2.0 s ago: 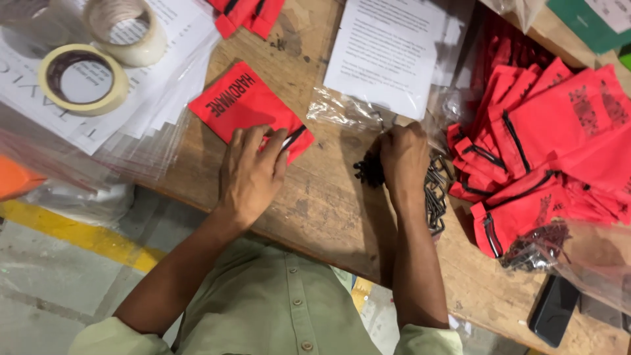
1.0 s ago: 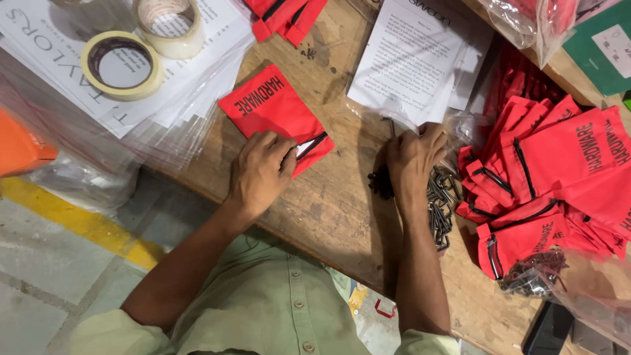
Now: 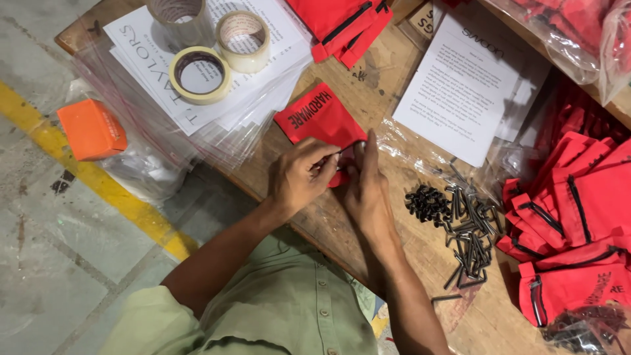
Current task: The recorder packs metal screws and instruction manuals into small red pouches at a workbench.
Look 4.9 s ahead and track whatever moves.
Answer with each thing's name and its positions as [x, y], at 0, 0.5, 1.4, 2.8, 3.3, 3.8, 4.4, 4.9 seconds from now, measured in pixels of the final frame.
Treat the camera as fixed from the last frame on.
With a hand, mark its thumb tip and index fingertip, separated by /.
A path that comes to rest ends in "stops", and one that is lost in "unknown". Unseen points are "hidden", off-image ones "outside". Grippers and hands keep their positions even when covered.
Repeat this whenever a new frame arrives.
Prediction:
red HARDWARE zip pouch: [321, 126] [325, 129] [323, 140] stops
left hand: [336, 158]/[337, 151] [349, 176]/[355, 163] [357, 176]/[391, 185] [365, 182]/[398, 197] [357, 181]/[390, 195] stops
right hand: [352, 175]/[369, 132] [395, 232]/[400, 207] [423, 225]/[433, 218] [416, 235]/[420, 230] [409, 211]/[416, 202] [404, 222]/[411, 216] [405, 215]/[414, 205] [405, 210]/[410, 209]

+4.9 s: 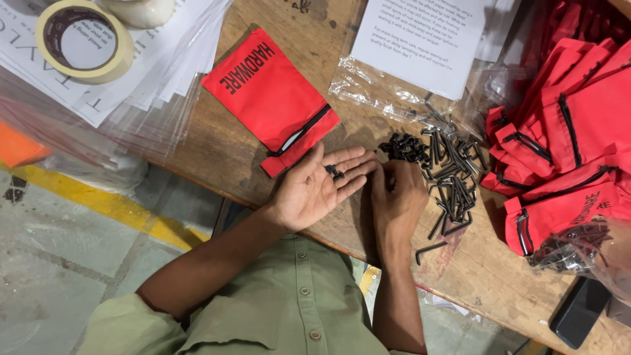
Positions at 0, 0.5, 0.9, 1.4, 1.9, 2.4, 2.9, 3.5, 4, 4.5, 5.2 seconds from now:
handful of small black screws: [333, 173] [323, 165] [327, 167] [329, 166] [328, 166] [330, 166] [331, 160] [317, 164] [316, 163] [324, 166] [322, 164]
left hand: [318, 143]/[361, 152] [294, 139]/[343, 135] [299, 140]/[350, 140] [300, 141]/[350, 141] [300, 141]/[350, 141] [299, 139]/[349, 140] [299, 134]/[350, 135] [293, 139]/[345, 140] [296, 134]/[346, 138] [309, 144]/[351, 140] [303, 141]/[345, 137]
right hand: [380, 165]/[386, 164] [372, 169]/[374, 156] [386, 173]/[385, 148] [392, 182]/[391, 174] [382, 170]/[382, 158] [402, 193]/[404, 178] [396, 173]/[405, 172] [314, 189]/[319, 175] [312, 182]/[316, 169] [360, 177]/[364, 168] [356, 180]/[361, 167]

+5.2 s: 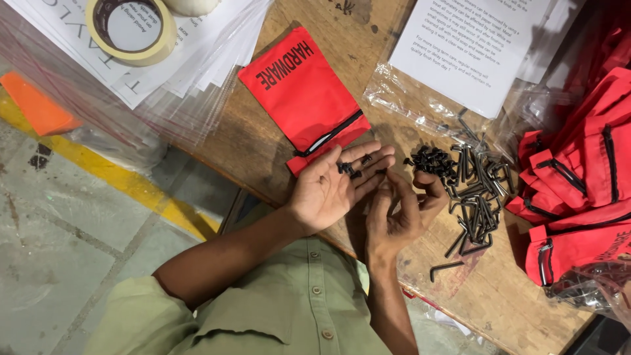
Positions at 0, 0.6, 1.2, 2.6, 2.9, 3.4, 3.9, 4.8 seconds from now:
red HARDWARE zip pouch: [303, 97] [303, 97] [303, 97] [308, 89] [309, 101] [342, 105] [344, 120] [328, 137]
handful of small black screws: [351, 169] [351, 170] [353, 169] [361, 155] [351, 138] hidden hidden hidden
left hand: [335, 144]/[376, 144] [335, 146]/[376, 147] [334, 144]/[378, 145] [325, 132]/[320, 123] [337, 138]/[331, 129] [326, 104]/[322, 94] [329, 123]/[326, 116] [315, 190]/[305, 168]
right hand: [383, 188]/[390, 175] [376, 193]/[383, 173] [347, 190]/[356, 171] [391, 136]/[353, 130] [393, 107]/[347, 105] [420, 89]/[326, 94] [389, 183]/[375, 163] [321, 184]/[319, 181]

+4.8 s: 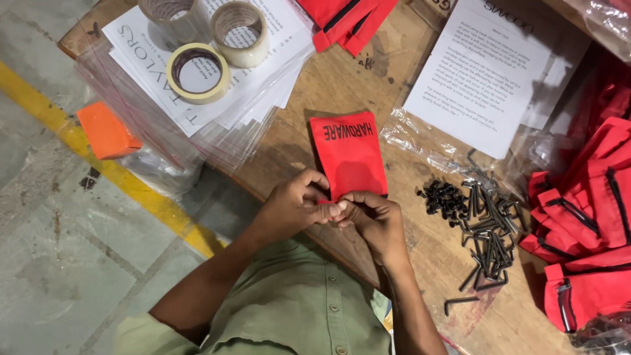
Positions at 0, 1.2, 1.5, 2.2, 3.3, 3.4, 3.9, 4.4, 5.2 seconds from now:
red HARDWARE zip pouch: [350, 163] [363, 70] outside stops
left hand: [336, 207]/[328, 189] [300, 166]/[307, 147] [303, 174]/[312, 160] [359, 177]/[365, 168] [369, 192]/[375, 183] stops
right hand: [342, 203]/[339, 201] [383, 67]/[406, 1] outside [497, 256]/[504, 247] [467, 141]/[488, 110] [462, 140]/[484, 115] [439, 117]/[440, 94] [458, 110]/[452, 106] [465, 108]/[463, 106]

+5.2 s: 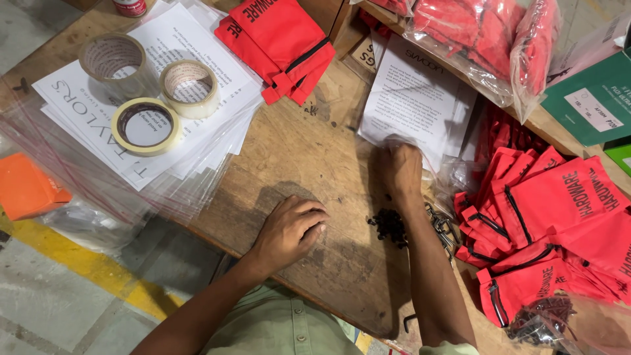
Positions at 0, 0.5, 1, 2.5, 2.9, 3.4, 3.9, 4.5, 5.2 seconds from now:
right hand: [389, 147]/[387, 146] [377, 149]/[369, 139] [371, 149]/[362, 125] [369, 144]/[358, 119] [372, 143]/[366, 114] [374, 142]/[372, 121] [371, 142]/[371, 124] [392, 136]/[393, 134] [379, 326]/[380, 319]

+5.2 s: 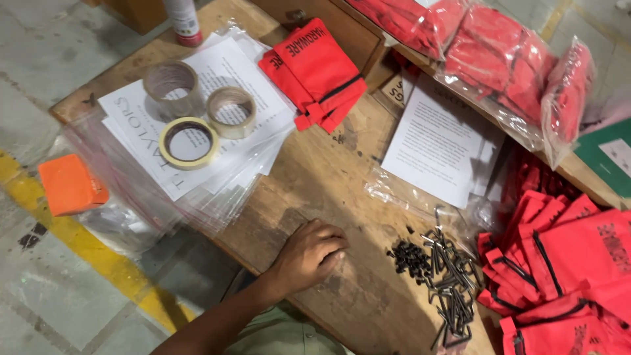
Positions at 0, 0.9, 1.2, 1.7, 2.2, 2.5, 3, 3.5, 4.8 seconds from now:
white printed instruction sheet: [436, 141] [436, 141] [436, 141] [436, 141] [436, 141] [436, 141] [436, 141] [436, 151] [284, 212]
left hand: [342, 255]/[344, 247] [342, 252]/[346, 243] [342, 253]/[345, 244] [343, 254]/[347, 246] [343, 260]/[344, 253] [342, 259]/[343, 252] [342, 261]/[345, 255] [342, 255]/[344, 247] [241, 216]/[245, 213]
right hand: outside/[392, 349] [410, 227]/[409, 205] [424, 213]/[433, 185] [415, 195]/[446, 168] [423, 197]/[435, 158] [427, 198]/[429, 154] [428, 198]/[429, 156] [424, 197]/[429, 174] [352, 226]/[391, 195]

